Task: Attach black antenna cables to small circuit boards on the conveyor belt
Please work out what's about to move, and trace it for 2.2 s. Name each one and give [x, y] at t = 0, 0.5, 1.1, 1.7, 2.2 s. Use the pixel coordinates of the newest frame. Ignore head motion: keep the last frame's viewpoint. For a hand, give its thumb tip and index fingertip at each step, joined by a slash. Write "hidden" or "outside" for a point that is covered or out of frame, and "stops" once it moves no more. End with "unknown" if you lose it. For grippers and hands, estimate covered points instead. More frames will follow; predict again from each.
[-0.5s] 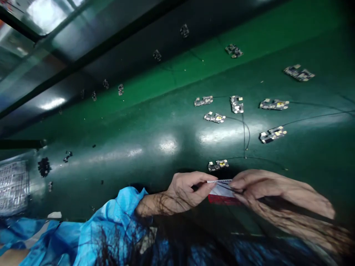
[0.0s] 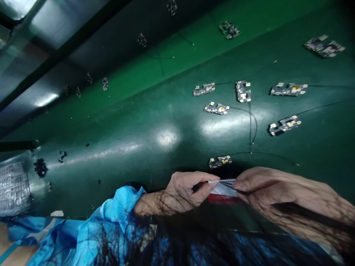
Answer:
black tweezers: [288, 209] [289, 196] [284, 174] [278, 173] [279, 173]
left hand: [218, 185]/[221, 183] [211, 189]/[224, 188] [215, 192]/[218, 189] [217, 196]/[221, 187] [214, 192]/[220, 187]
right hand: [258, 195]/[249, 208] [250, 181]/[262, 194] [235, 166]/[247, 175] [241, 168]/[244, 177] [241, 165]/[244, 178]

